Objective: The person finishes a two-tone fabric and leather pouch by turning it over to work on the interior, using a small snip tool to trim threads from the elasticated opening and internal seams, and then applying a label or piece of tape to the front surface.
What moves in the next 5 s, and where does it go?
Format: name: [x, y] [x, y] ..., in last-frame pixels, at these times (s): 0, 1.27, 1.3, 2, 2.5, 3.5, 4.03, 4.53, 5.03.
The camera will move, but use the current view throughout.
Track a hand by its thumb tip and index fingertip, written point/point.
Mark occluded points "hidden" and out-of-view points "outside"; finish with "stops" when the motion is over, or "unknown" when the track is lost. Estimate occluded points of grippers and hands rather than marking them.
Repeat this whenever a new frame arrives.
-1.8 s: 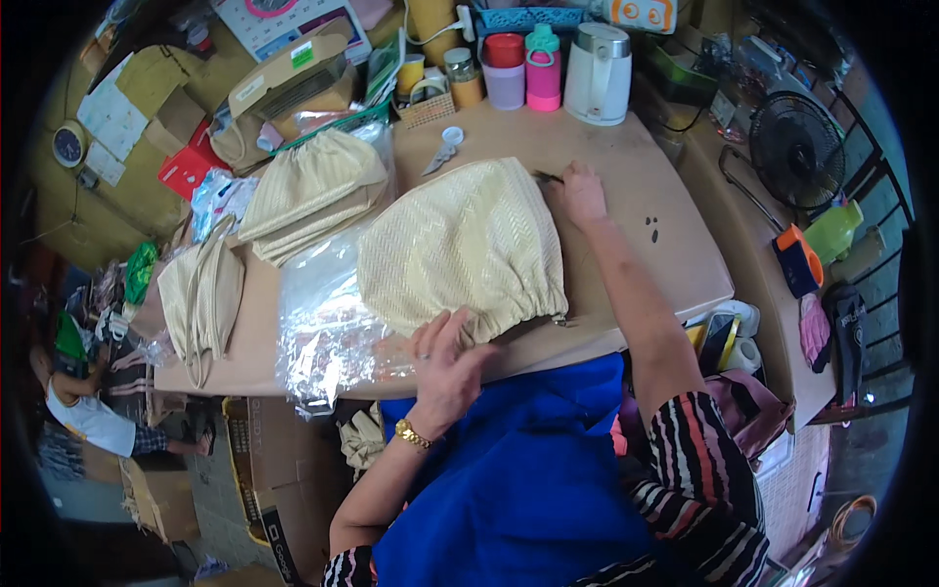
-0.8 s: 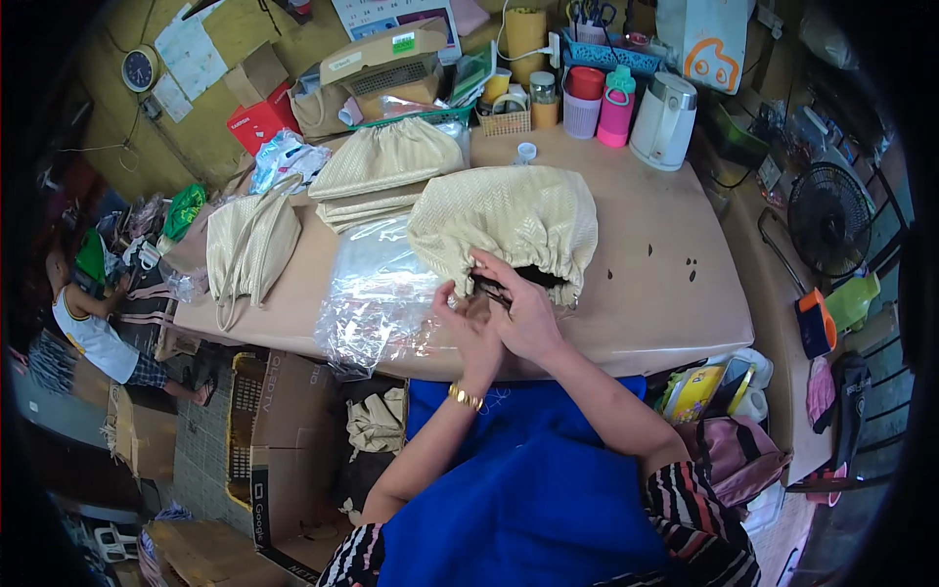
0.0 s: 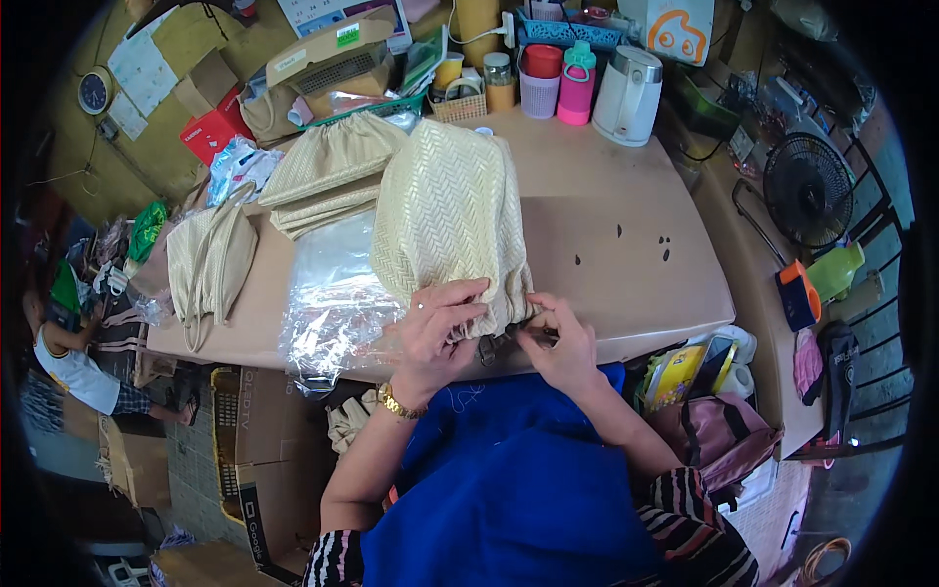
cream woven pouch with dark lining: [452, 227] [487, 268] [487, 268] [485, 277] stops
small black thread snips: [540, 335] [567, 308] [567, 309] [572, 299] [597, 303] [579, 299] [570, 301] [547, 314] [571, 324]
left hand: [475, 318]/[481, 308] [524, 321]/[527, 300] [525, 327]/[526, 304] [545, 325]/[535, 304] [519, 308]/[512, 314] [535, 320]/[530, 314] [523, 313]/[520, 313] [525, 313]/[520, 316] [537, 426]/[541, 408]
right hand: [522, 332]/[534, 296] [541, 311]/[544, 314] [540, 311]/[544, 313] [549, 299]/[548, 317] [568, 302]/[570, 311] [557, 298]/[553, 312] [564, 305]/[567, 295] [559, 325]/[560, 318] [542, 335]/[549, 313]

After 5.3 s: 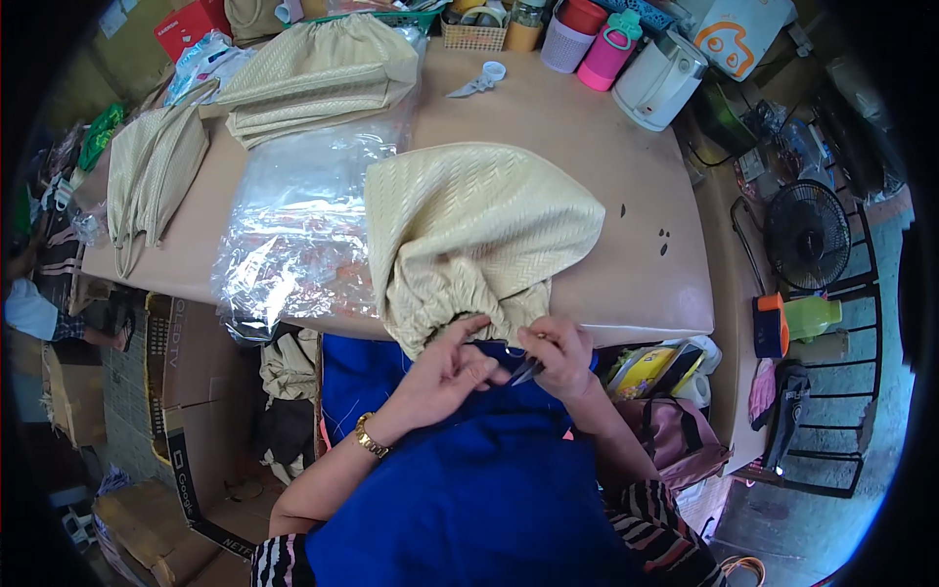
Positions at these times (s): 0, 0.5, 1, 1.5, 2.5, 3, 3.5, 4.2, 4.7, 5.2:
cream woven pouch with dark lining: [475, 238] [493, 236] [448, 190] [437, 219] [441, 227] [439, 227] [440, 226] [440, 227] [441, 231] [445, 220]
small black thread snips: [528, 367] [512, 365] [570, 266] [546, 275] [552, 301] [520, 319] [522, 317] [527, 331] [532, 324] [563, 304]
left hand: [499, 369]/[504, 359] [405, 336]/[396, 300] [318, 151]/[319, 131] [488, 310]/[488, 296] [491, 311]/[487, 310] [489, 316]/[483, 319] [494, 325]/[485, 327] [494, 321]/[484, 327] [499, 364]/[485, 363] [479, 351]/[483, 329]
right hand: [529, 340]/[526, 329] [503, 347]/[529, 334] [523, 260]/[544, 238] [518, 274]/[522, 272] [529, 299]/[549, 286] [528, 335]/[526, 312] [531, 328]/[544, 323] [529, 346]/[547, 340] [528, 340]/[548, 336] [525, 311]/[536, 297]

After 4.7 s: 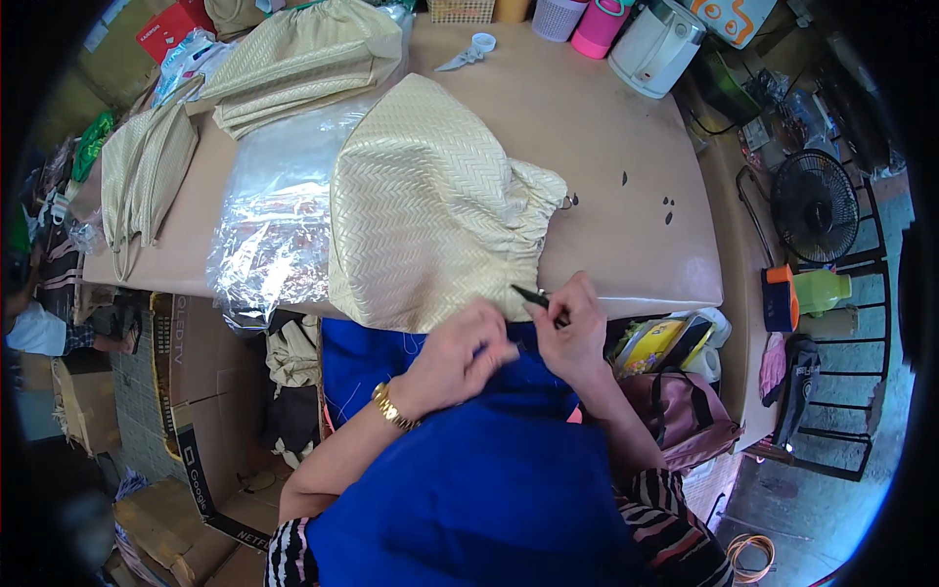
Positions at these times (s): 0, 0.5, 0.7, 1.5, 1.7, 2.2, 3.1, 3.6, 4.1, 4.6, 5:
cream woven pouch with dark lining: [434, 205] [437, 194] [453, 188] [448, 199] [447, 198] [428, 157] [415, 164] [424, 154] [429, 148] [406, 171] [456, 89]
small black thread snips: [534, 298] [565, 277] [556, 258] [559, 273] [565, 276] [566, 255] [557, 243] [495, 245] [475, 225] [498, 249] [568, 173]
left hand: [500, 341]/[486, 340] [479, 328]/[481, 305] [503, 307]/[500, 264] [489, 331]/[481, 339] [436, 300]/[428, 280] [450, 268]/[442, 271] [406, 230]/[398, 231] [436, 250]/[425, 252] [446, 252]/[435, 254] [506, 314]/[448, 261] [416, 173]/[453, 132]
right hand: [531, 315]/[551, 311] [525, 285]/[537, 270] [532, 257]/[532, 252] [532, 272]/[543, 267] [527, 286]/[532, 268] [522, 270]/[520, 248] [528, 253]/[520, 252] [518, 265]/[514, 226] [504, 246]/[497, 222] [487, 244]/[476, 221] [557, 146]/[563, 122]

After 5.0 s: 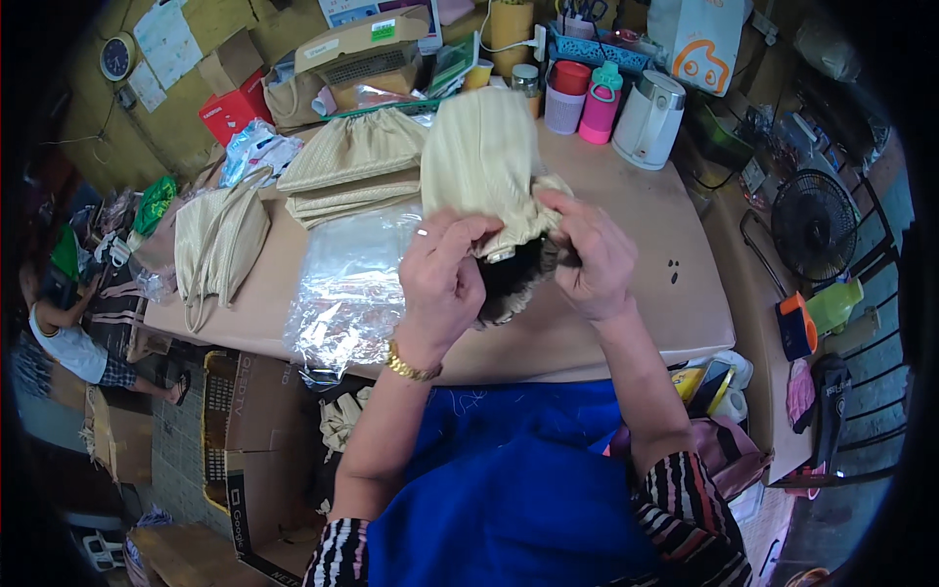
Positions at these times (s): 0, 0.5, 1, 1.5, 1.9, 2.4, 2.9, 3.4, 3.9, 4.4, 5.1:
cream woven pouch with dark lining: [487, 198] [481, 279] [469, 282] [475, 293] [469, 293] [469, 289] [472, 291] [473, 291] [469, 286] stops
small black thread snips: [566, 255] [579, 307] [510, 296] [543, 338] [523, 345] [501, 353] [507, 357] [513, 354] [517, 382] [507, 370] [518, 367]
left hand: [463, 263]/[486, 233] [471, 360]/[497, 320] [501, 348]/[505, 342] [495, 360]/[495, 332] [482, 347]/[480, 348] [470, 358]/[467, 358] [479, 369]/[473, 366] [487, 380]/[480, 379] [478, 362]/[479, 342] [472, 359]/[465, 355] [477, 370]/[472, 365]
right hand: [559, 236]/[557, 220] [547, 300]/[548, 288] [501, 310]/[502, 307] [517, 337]/[523, 332] [514, 354]/[523, 326] [506, 365]/[507, 343] [516, 365]/[515, 346] [519, 363]/[517, 348] [511, 387]/[508, 376] [501, 387]/[502, 361] [506, 366]/[513, 347]

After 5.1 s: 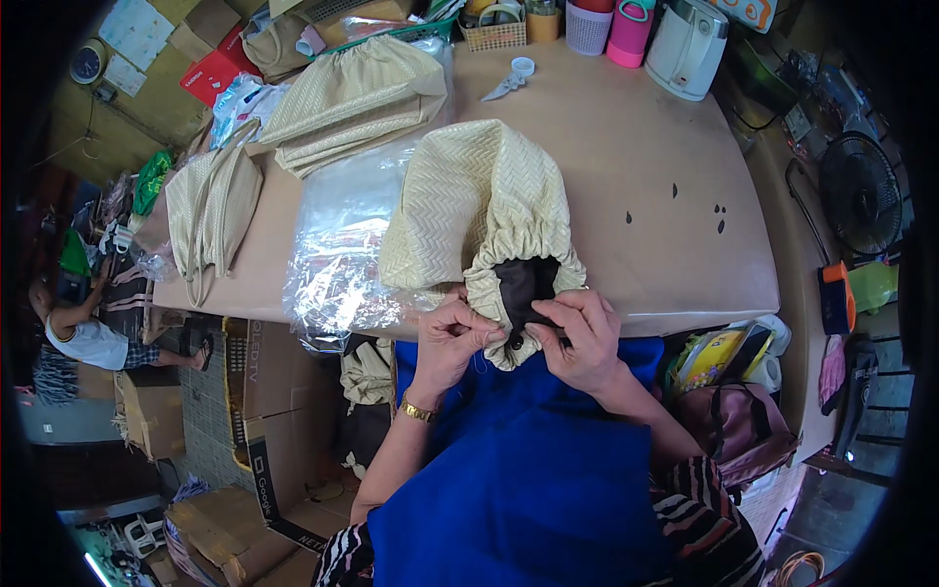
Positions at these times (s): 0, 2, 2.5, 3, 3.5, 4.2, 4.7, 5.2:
small black thread snips: [544, 330] [593, 281] [508, 325] [548, 322] [520, 328] [519, 325] [533, 335] [527, 312]
left hand: [497, 332]/[491, 326] [498, 322]/[483, 285] [509, 339]/[486, 292] [495, 323]/[491, 301] [484, 316]/[491, 303] [486, 316]/[493, 303] [504, 333]/[507, 304] [493, 301]/[497, 297]
right hand: [530, 328]/[538, 307] [531, 300]/[531, 298] [511, 311]/[509, 303] [529, 329]/[532, 298] [532, 342]/[521, 315] [517, 336]/[514, 309] [530, 329]/[528, 318] [539, 328]/[530, 295]

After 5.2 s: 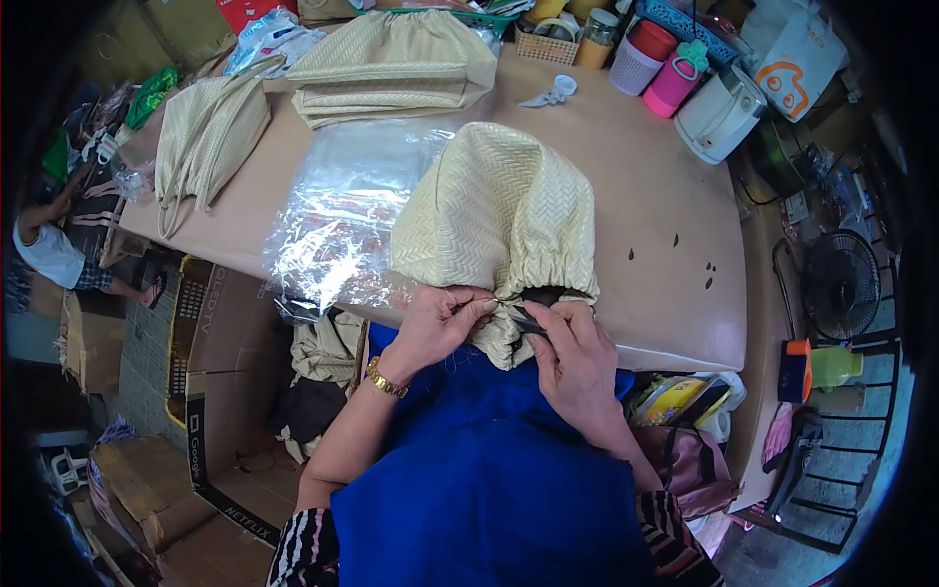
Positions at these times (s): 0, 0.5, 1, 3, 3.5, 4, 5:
small black thread snips: [527, 321] [517, 321] [562, 348] [545, 331] [605, 224] stops
left hand: [488, 303]/[490, 300] [487, 309]/[495, 303] [492, 335]/[493, 315] unknown
right hand: [534, 340]/[534, 306] [539, 335]/[531, 308] [545, 346]/[545, 314] [530, 309]/[536, 307] [618, 251]/[629, 234] [513, 323]/[524, 273] [502, 315]/[518, 297]

